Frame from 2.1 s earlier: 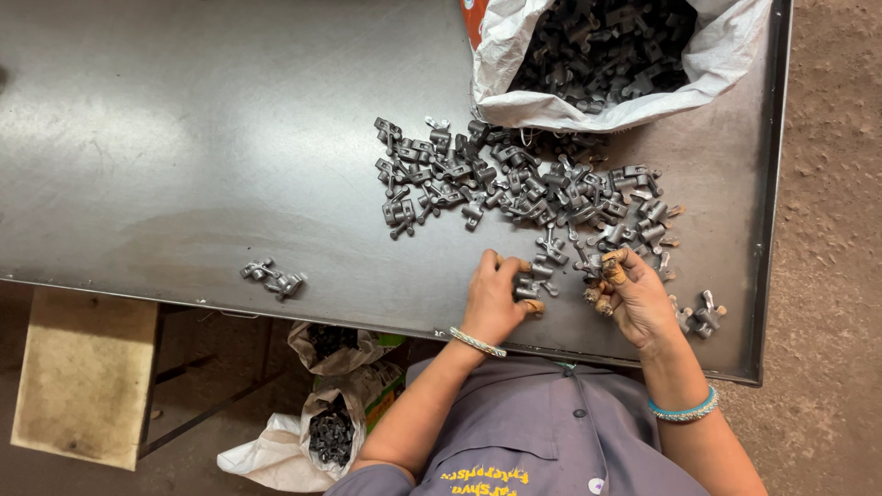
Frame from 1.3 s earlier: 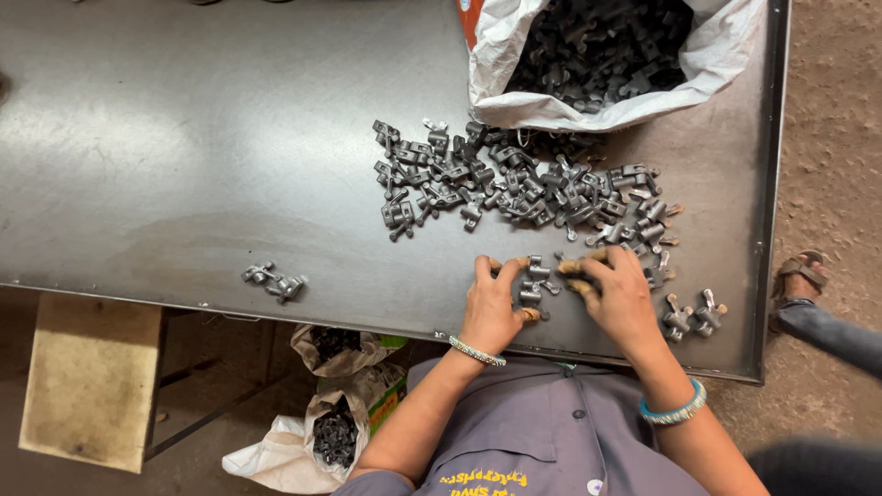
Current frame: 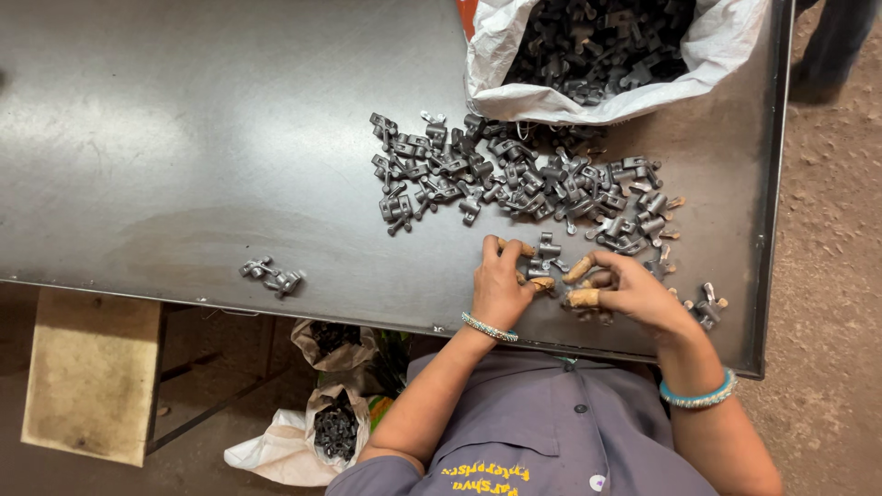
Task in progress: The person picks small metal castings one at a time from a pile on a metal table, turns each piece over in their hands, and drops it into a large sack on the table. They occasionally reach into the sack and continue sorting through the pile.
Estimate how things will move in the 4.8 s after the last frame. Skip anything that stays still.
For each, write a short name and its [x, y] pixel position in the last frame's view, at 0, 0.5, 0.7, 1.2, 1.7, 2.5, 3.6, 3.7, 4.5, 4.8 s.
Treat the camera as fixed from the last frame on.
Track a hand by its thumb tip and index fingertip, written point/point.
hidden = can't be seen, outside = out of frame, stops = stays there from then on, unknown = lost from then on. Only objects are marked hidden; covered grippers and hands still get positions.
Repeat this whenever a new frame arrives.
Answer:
small grey metal casting: [547, 248] [546, 254] [565, 272] [588, 270] hidden hidden hidden hidden hidden hidden
small grey metal casting: [539, 270] [510, 271] [512, 269] [533, 270] [503, 264] [586, 259] hidden hidden hidden hidden
small grey metal casting: hidden hidden hidden hidden hidden hidden [581, 220] [591, 226] [580, 266] [595, 277]
left hand: [535, 281]/[525, 252] [510, 281]/[498, 256] [512, 279]/[502, 255] [550, 285]/[550, 254] [520, 269]/[516, 242] [562, 276]/[556, 253] [520, 235]/[518, 204] [523, 244]/[520, 212] [559, 274]/[562, 261] [530, 288]/[510, 262]
right hand: [579, 296]/[572, 279] [576, 278]/[540, 260] [582, 285]/[574, 259] [614, 272]/[601, 257] [572, 261]/[587, 222] [615, 261]/[615, 243] [588, 227]/[590, 203] [599, 232]/[606, 210] [601, 268]/[599, 259] [589, 272]/[595, 254]

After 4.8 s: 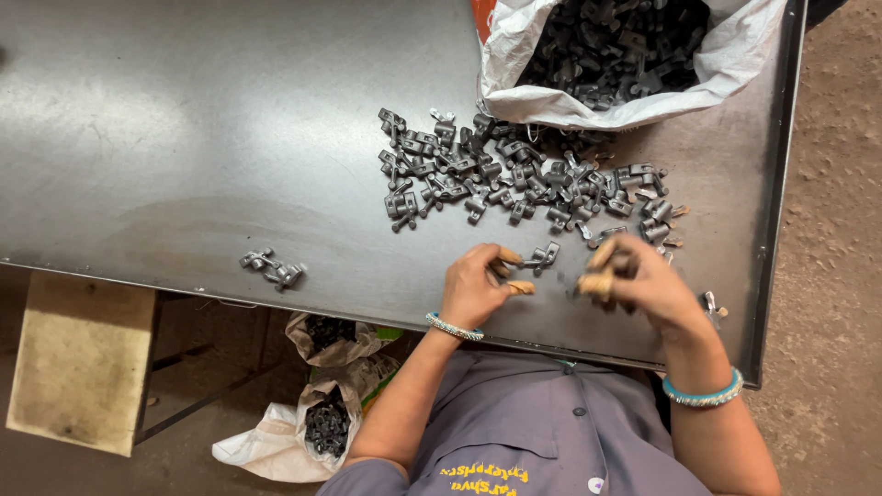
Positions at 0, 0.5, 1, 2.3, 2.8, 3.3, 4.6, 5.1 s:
small grey metal casting: hidden hidden hidden hidden hidden [576, 278] [532, 297] [293, 351]
small grey metal casting: hidden hidden hidden hidden hidden hidden [556, 259] [588, 256]
left hand: [530, 290]/[511, 264] [516, 266]/[516, 242] [514, 241]/[514, 244] [413, 202]/[356, 144] [501, 230]/[471, 185] [515, 272]/[486, 244] [533, 284]/[532, 280] [285, 345]/[280, 353]
right hand: [591, 277]/[596, 259] [560, 281]/[558, 263] [551, 246]/[543, 227] unknown

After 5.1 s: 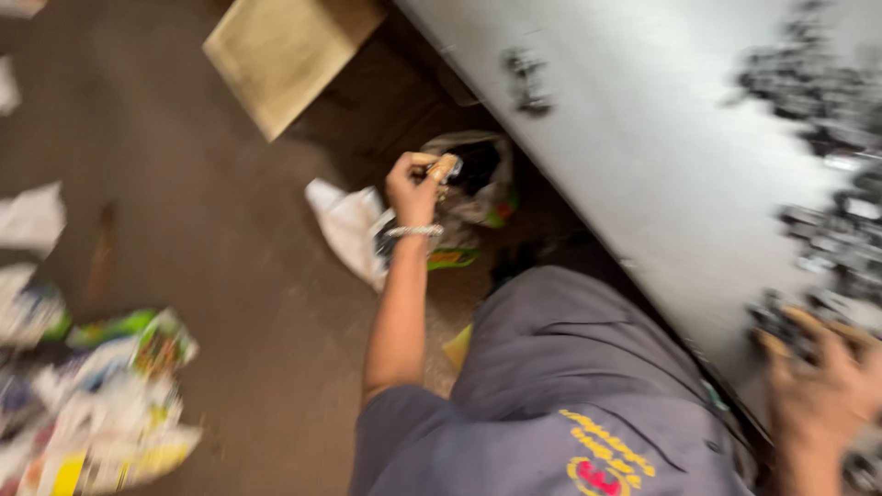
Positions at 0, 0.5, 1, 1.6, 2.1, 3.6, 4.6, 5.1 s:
small grey metal casting: [779, 321] [773, 327] [749, 329] [727, 359] hidden hidden hidden hidden
small grey metal casting: hidden hidden [808, 308] [808, 308] [771, 317] outside hidden hidden
small grey metal casting: hidden hidden hidden hidden hidden hidden [777, 312] [748, 331]
small grey metal casting: hidden hidden hidden hidden hidden [721, 248] [720, 253] [730, 272]
left hand: [448, 158]/[438, 160] [365, 236]/[356, 233] [508, 113]/[491, 103] [725, 260]/[832, 188] [712, 259]/[799, 207] [703, 269]/[773, 222] [706, 273]/[767, 226] [739, 291]/[770, 269]
right hand: [767, 353]/[794, 333] [742, 346]/[778, 325] [736, 347]/[781, 341] [739, 363]/[742, 343] [752, 322]/[773, 304] outside [746, 315]/[784, 304] [737, 347]/[779, 344]

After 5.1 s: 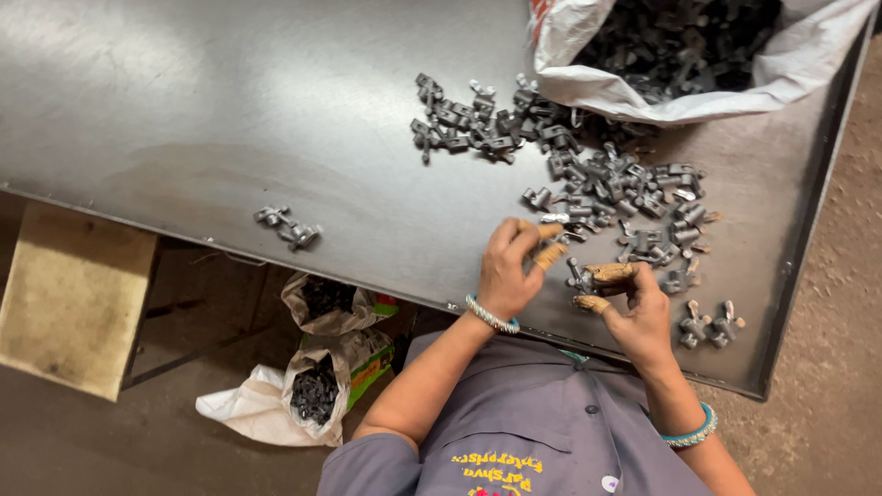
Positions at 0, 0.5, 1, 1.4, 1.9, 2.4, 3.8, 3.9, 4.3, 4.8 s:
small grey metal casting: [583, 278] [584, 242] [609, 236] [577, 272] [595, 268] [613, 211] hidden hidden hidden hidden
small grey metal casting: [535, 251] [367, 284] hidden hidden hidden hidden hidden hidden hidden hidden
small grey metal casting: hidden hidden hidden hidden hidden hidden [560, 230] [560, 230] [554, 229] [548, 268]
left hand: [550, 259]/[553, 233] [358, 272]/[358, 272] [271, 417]/[259, 418] [245, 307]/[239, 311] [426, 183]/[355, 88] [438, 178]/[425, 87] [541, 284]/[546, 244] [543, 281]/[543, 239] [523, 260]/[516, 224] [521, 258]/[519, 222]
right hand: [586, 295]/[605, 274] [578, 254]/[586, 228] [601, 264]/[609, 245] [571, 287]/[591, 259] [624, 272]/[608, 258] [612, 224]/[611, 198] [590, 263]/[589, 259] [585, 263]/[586, 258] [552, 246]/[556, 217] [550, 284]/[553, 261]

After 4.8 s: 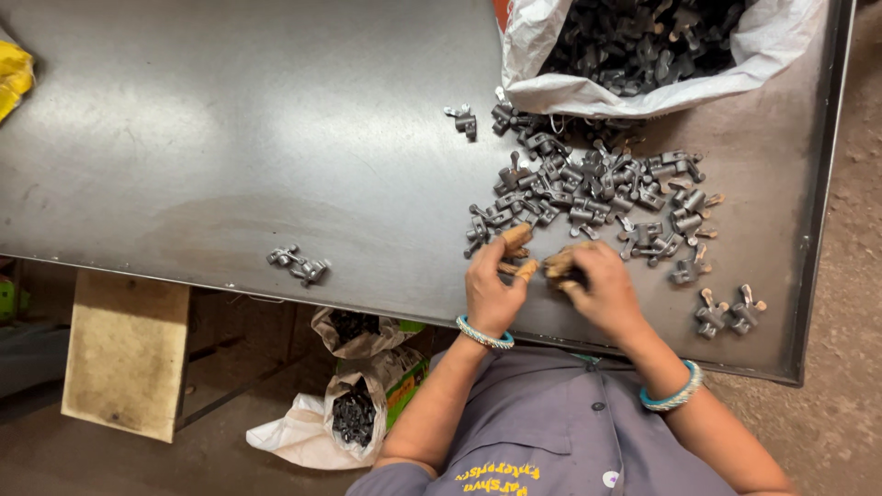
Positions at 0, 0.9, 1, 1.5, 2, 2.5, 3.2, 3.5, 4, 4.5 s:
small grey metal casting: [560, 270] [553, 239] [577, 135] hidden hidden hidden hidden hidden hidden hidden
small grey metal casting: hidden [578, 215] [578, 221] [561, 269] [573, 266] [594, 161] hidden hidden hidden hidden
small grey metal casting: hidden hidden hidden hidden hidden hidden [586, 230] [587, 234] [584, 272] hidden
small grey metal casting: hidden hidden hidden hidden hidden [497, 244] [512, 259] [556, 279] [568, 279] [581, 278]
small grey metal casting: hidden hidden hidden hidden hidden [480, 236] [497, 254] [533, 279] [544, 272] [556, 264]
left hand: [528, 264]/[521, 229] [550, 231]/[545, 229] [552, 171]/[554, 151] [521, 234]/[522, 208] [538, 264]/[539, 239] [506, 271]/[472, 201] [518, 285]/[498, 242] [545, 298]/[534, 260] [572, 272]/[565, 255] [570, 169]/[564, 125]
right hand: [564, 285]/[563, 262] [590, 260]/[595, 239] [584, 240]/[593, 213] [566, 294]/[574, 254] [593, 270]/[586, 257] [604, 227]/[612, 185] [583, 264]/[595, 230] [585, 250]/[595, 231] [608, 271]/[594, 261] [565, 286]/[584, 258]

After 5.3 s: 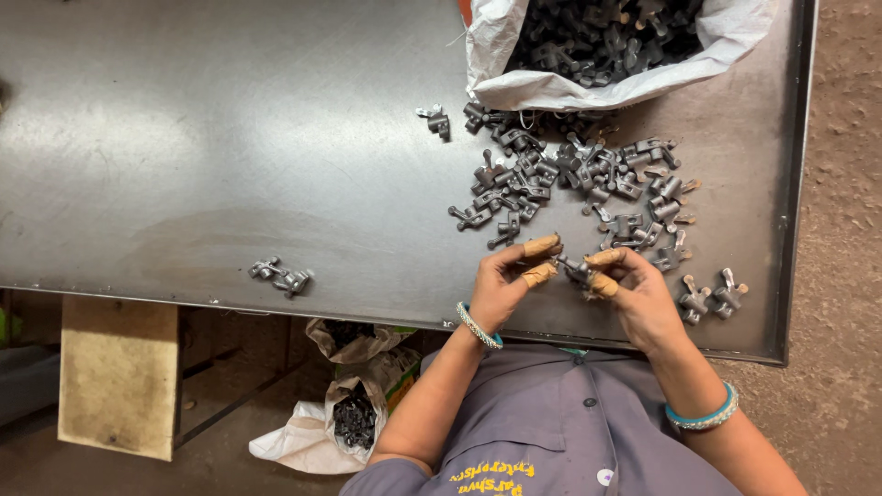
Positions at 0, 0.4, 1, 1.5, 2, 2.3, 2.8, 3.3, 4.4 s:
small grey metal casting: [577, 274] [574, 271] [578, 253] hidden hidden hidden hidden hidden hidden
small grey metal casting: [540, 258] [540, 258] [540, 258] [555, 259] [583, 261] [592, 260] hidden hidden hidden
small grey metal casting: hidden hidden hidden [508, 227] [533, 241] [532, 241] [553, 274] [562, 276] hidden
small grey metal casting: hidden hidden hidden [484, 224] [510, 246] [510, 245] [506, 244] [505, 243] [517, 256]
left hand: [547, 271]/[551, 239] [547, 270]/[551, 246] [523, 256]/[501, 205] [497, 255]/[477, 208] [527, 272]/[503, 235] [525, 269]/[502, 234] [513, 277]/[494, 215] [511, 277]/[504, 216] [496, 272]/[490, 225]
right hand: [593, 278]/[593, 260] [607, 261]/[583, 259] [584, 245]/[574, 227] [543, 271]/[550, 243] [603, 259]/[605, 256] [583, 256]/[593, 238] [563, 284]/[556, 261] [566, 284]/[575, 253] [535, 267]/[517, 238]

